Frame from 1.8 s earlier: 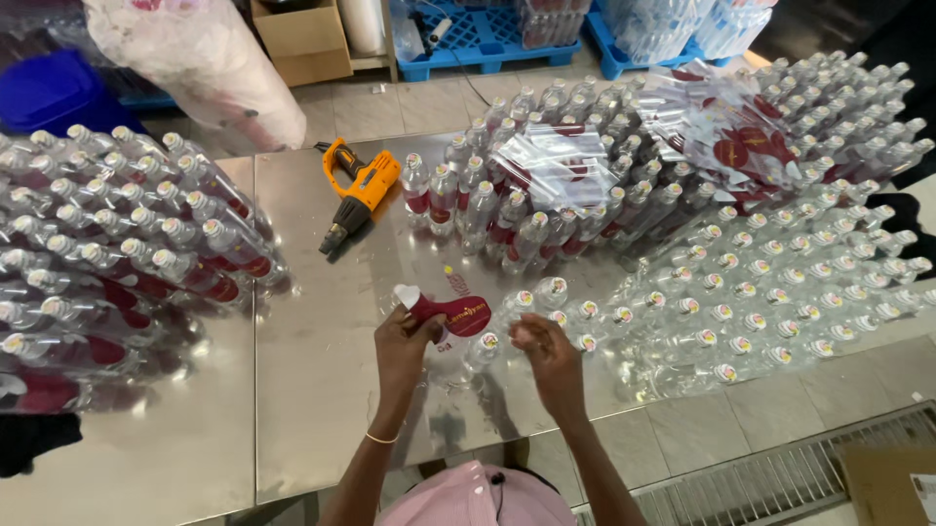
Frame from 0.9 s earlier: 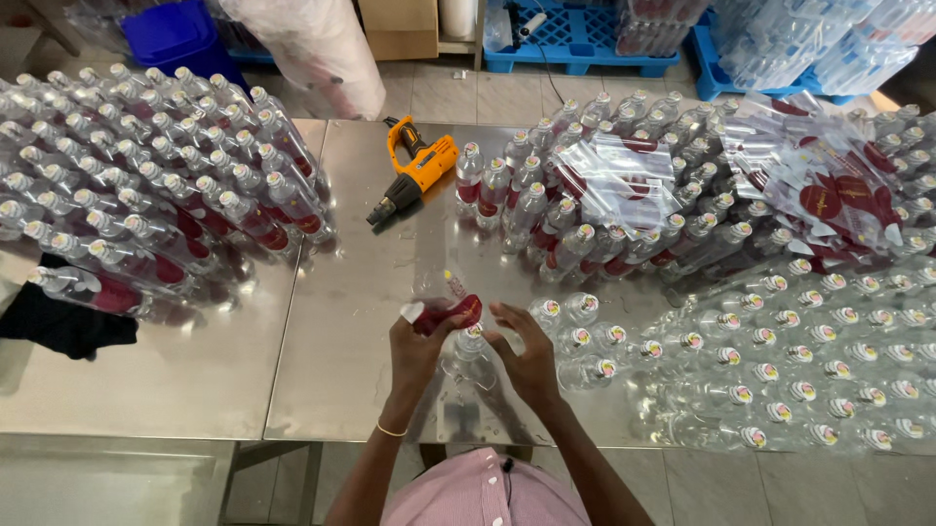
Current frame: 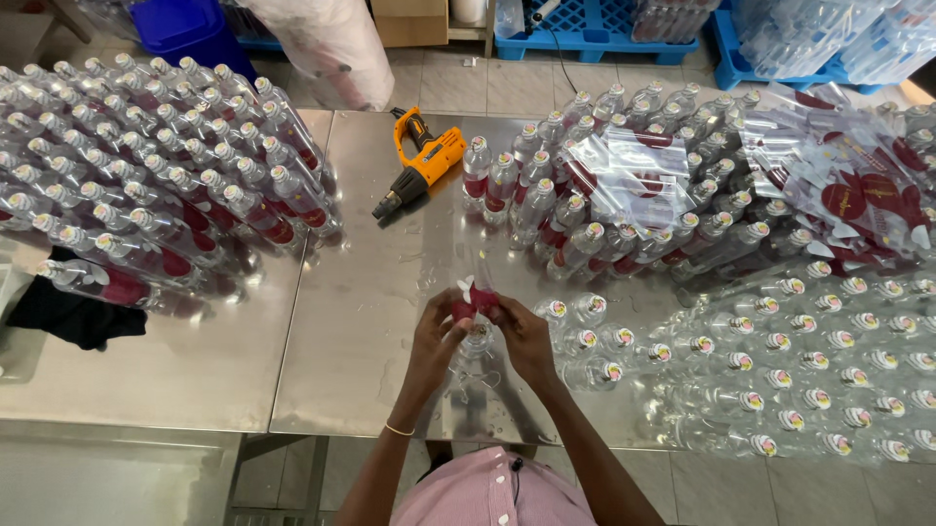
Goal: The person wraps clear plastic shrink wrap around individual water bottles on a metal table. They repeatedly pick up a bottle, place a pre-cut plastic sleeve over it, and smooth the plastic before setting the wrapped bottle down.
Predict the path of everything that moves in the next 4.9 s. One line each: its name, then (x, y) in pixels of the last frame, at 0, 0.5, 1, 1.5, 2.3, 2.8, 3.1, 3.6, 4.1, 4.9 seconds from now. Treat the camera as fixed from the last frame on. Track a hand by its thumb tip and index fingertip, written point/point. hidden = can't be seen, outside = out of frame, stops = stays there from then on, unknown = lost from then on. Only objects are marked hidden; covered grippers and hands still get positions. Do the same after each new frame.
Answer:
clear water bottle: (475, 343) (475, 343) (475, 343) (475, 343) (478, 343) (476, 341) (475, 341) (472, 340) (398, 329) (360, 333)
clear water bottle: (546, 317) (546, 317) (546, 317) (546, 317) (546, 317) (546, 317) (546, 317) (546, 317) (546, 317) (489, 315)
clear and maroon plastic sleeve: (474, 298) (475, 302) (477, 321) (482, 325) (481, 342) (476, 351) (476, 351) (472, 351) (403, 338) (371, 338)
left hand: (475, 322)/(461, 291) (445, 312)/(448, 307) (458, 322)/(452, 320) (462, 324)/(456, 323) (475, 365)/(466, 321) (497, 365)/(458, 317) (491, 346)/(472, 315) (487, 347)/(467, 313) (419, 332)/(390, 306) (455, 367)/(417, 333)
right hand: (491, 308)/(485, 293) (497, 311)/(487, 299) (498, 330)/(491, 322) (502, 338)/(499, 316) (477, 354)/(495, 303) (459, 364)/(464, 329) (473, 356)/(473, 326) (460, 359)/(472, 324) (438, 352)/(448, 313) (483, 331)/(489, 292)

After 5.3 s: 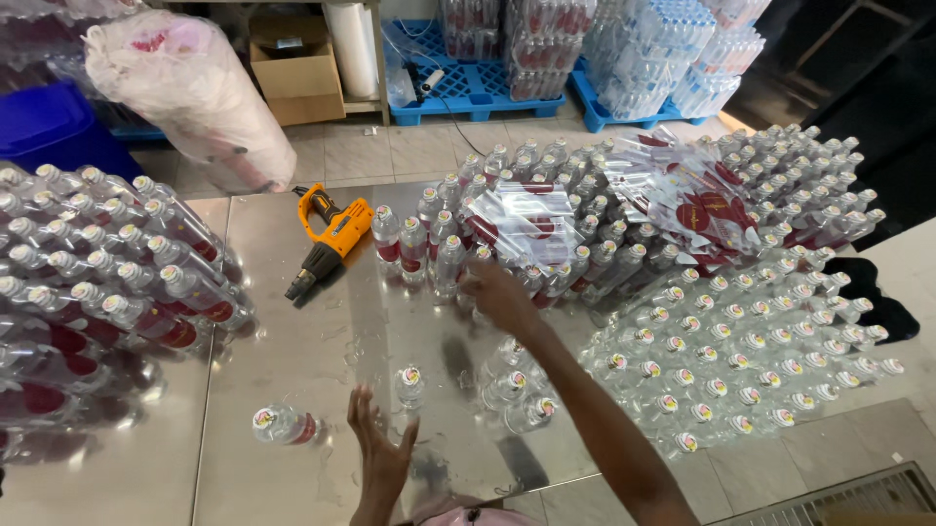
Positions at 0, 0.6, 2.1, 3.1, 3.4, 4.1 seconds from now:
clear and maroon plastic sleeve: hidden (493, 221) (440, 401) (396, 364) (400, 364) (408, 376)
left hand: (418, 422)/(366, 387) (397, 438)/(357, 409) (434, 444)/(425, 407) (416, 365)/(377, 345) (419, 375)/(387, 348) (416, 395)/(395, 360)
right hand: (466, 283)/(456, 271) (519, 233)/(510, 223) (453, 410)/(452, 378) (407, 370)/(408, 357) (419, 368)/(413, 350) (431, 379)/(419, 362)

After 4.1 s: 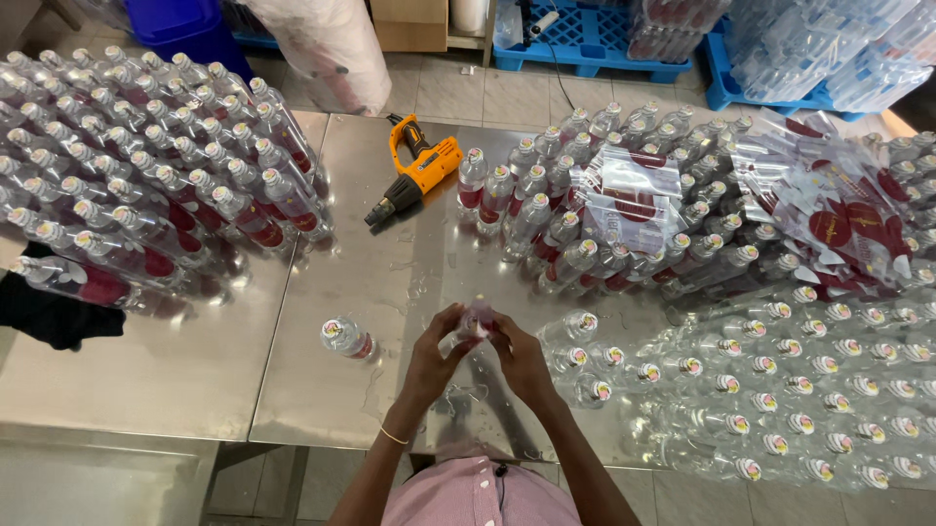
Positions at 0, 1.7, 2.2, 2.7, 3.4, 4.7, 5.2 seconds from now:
clear water bottle: (469, 330) (470, 336) (458, 335) (390, 308) stops
clear water bottle: (572, 330) (572, 330) (571, 332) (528, 322) (499, 323) stops
clear and maroon plastic sleeve: (472, 321) (469, 347) (458, 346) (396, 319) stops
clear and maroon plastic sleeve: hidden hidden hidden hidden (625, 207) (494, 342) (500, 343)
left hand: (475, 342)/(461, 303) (494, 355)/(469, 307) (470, 347)/(456, 311) (405, 314)/(370, 286) (466, 357)/(413, 317) (496, 355)/(499, 354) (465, 358)/(456, 319)
right hand: (493, 330)/(484, 311) (483, 392)/(482, 367) (574, 333)/(586, 315) (522, 315)/(532, 299) (595, 225)/(598, 208) (560, 350)/(517, 335) (521, 364)/(528, 332)

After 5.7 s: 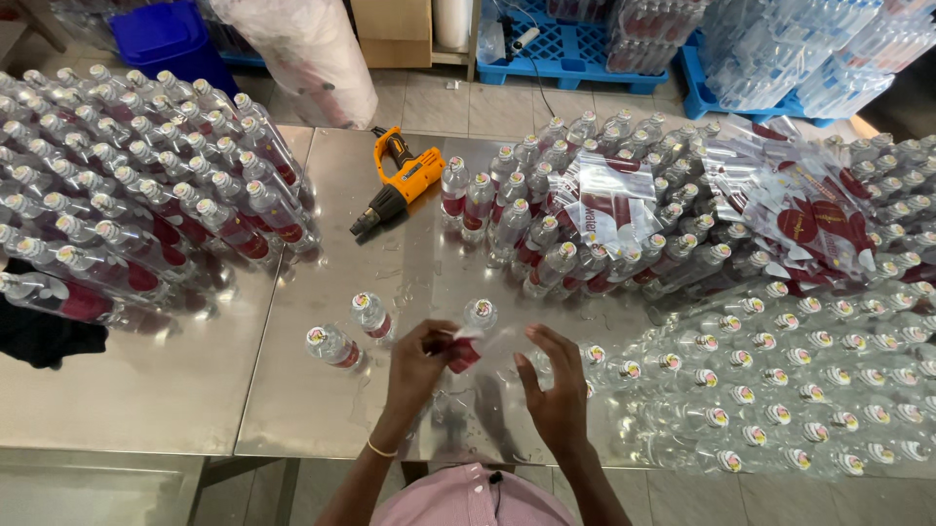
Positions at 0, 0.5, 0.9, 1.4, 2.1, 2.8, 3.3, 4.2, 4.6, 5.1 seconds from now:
clear water bottle: (333, 348) (333, 348) (333, 348) (333, 348) (333, 348) (333, 348) (333, 348) (323, 353) (310, 349) (305, 343)
clear water bottle: (373, 317) (373, 317) (373, 317) (373, 317) (373, 317) (373, 317) (373, 317) (373, 317) (333, 304) (328, 304)
clear water bottle: (477, 320) (477, 320) (477, 320) (477, 320) (477, 320) (475, 328) (477, 324) (380, 347) (346, 338) (341, 336)
clear and maroon plastic sleeve: (344, 354) (344, 354) (344, 354) (344, 354) (344, 354) (344, 354) (344, 354) (333, 364) (320, 359) (318, 352)
clear and maroon plastic sleeve: (379, 326) (379, 326) (379, 326) (379, 326) (379, 326) (379, 326) (379, 326) (379, 326) (340, 312) (342, 310)
clear and maroon plastic sleeve: (471, 351) (489, 294) (491, 283) (486, 291) (480, 318) (473, 340) (475, 337) (386, 359) (351, 350) (353, 344)
left hand: (465, 351)/(458, 330) (507, 310)/(483, 280) (472, 295)/(477, 284) (479, 297)/(469, 285) (468, 329)/(469, 303) (461, 347)/(458, 312) (493, 326)/(482, 299) (387, 377)/(315, 352) (349, 358)/(286, 338) (368, 395)/(325, 388)
right hand: (514, 360)/(524, 335) (501, 310)/(510, 290) (503, 297)/(513, 275) (507, 297)/(513, 277) (494, 322)/(499, 303) (463, 338)/(489, 311) (471, 337)/(482, 317) (371, 378)/(393, 310) (328, 371)/(352, 300) (532, 252)/(511, 234)

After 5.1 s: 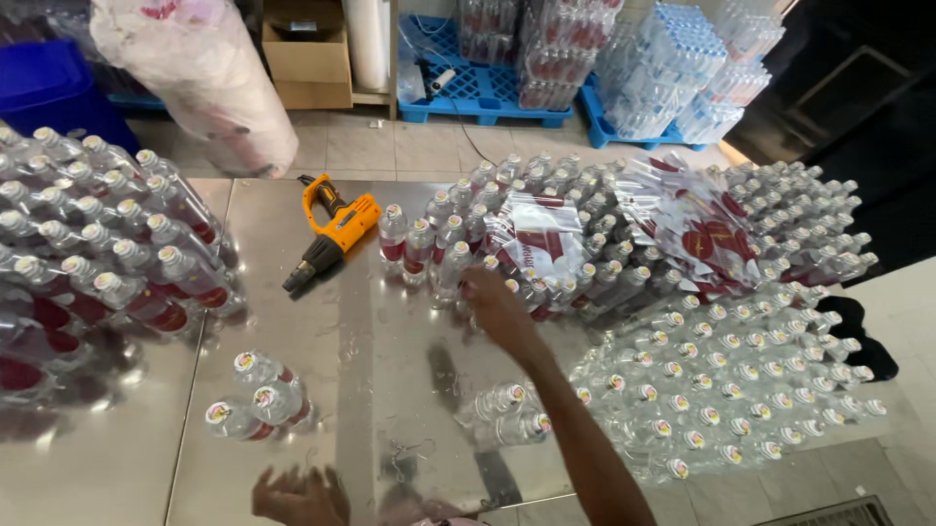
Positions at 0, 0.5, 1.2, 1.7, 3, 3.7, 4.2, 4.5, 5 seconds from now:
clear water bottle: (497, 402) (497, 402) (497, 402) (437, 394) (414, 400) stops
clear and maroon plastic sleeve: hidden (527, 221) (429, 386) (389, 382) (414, 383) (414, 385) (411, 399) (413, 411) (411, 406)
left hand: (321, 469)/(270, 471) (448, 425)/(434, 394) (432, 388)/(414, 369) (394, 385)/(381, 374) (385, 390)/(386, 383) (402, 381)/(398, 370) (411, 424)/(394, 379) (407, 430)/(391, 389) (422, 399)/(407, 371)
right hand: (477, 294)/(454, 278) (532, 232)/(527, 229) (494, 387)/(501, 362) (435, 394)/(439, 377) (439, 388)/(436, 374) (437, 390)/(432, 377) (421, 404)/(428, 374) (406, 419)/(426, 381) (399, 414)/(410, 384)

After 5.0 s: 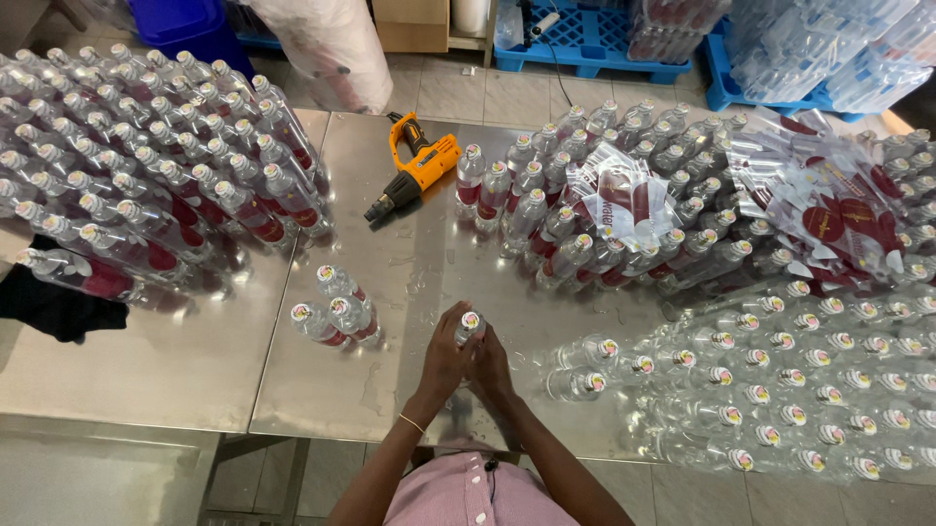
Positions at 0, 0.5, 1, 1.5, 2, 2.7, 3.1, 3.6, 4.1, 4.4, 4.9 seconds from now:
clear water bottle: (469, 330) (401, 357) (339, 352) stops
clear water bottle: (573, 386) (573, 386) (573, 386) (598, 389) (536, 367) (471, 354) stops
clear and maroon plastic sleeve: (469, 342) (415, 361) (352, 358) stops
clear and maroon plastic sleeve: hidden hidden (624, 197) (622, 207) (616, 217) (504, 316) (496, 326) (474, 307) (466, 316) (477, 315) (483, 317)
left hand: (480, 333)/(470, 305) (403, 364)/(393, 348) (340, 352)/(310, 339) (601, 426)/(593, 370) (544, 381)/(528, 343) (455, 307)/(462, 276) (486, 324)/(478, 294) (501, 320)/(485, 310) (480, 318)/(470, 326) (496, 324)/(467, 305) (446, 314)/(451, 308)
right hand: (457, 345)/(471, 321) (431, 378)/(429, 331) (610, 235)/(606, 218) (634, 221)/(632, 215) (639, 251)/(627, 227) (547, 303)/(542, 314) (544, 305)/(526, 305) (491, 333)/(508, 298) (472, 336)/(490, 307) (490, 326)/(502, 301) (498, 319)/(506, 301)

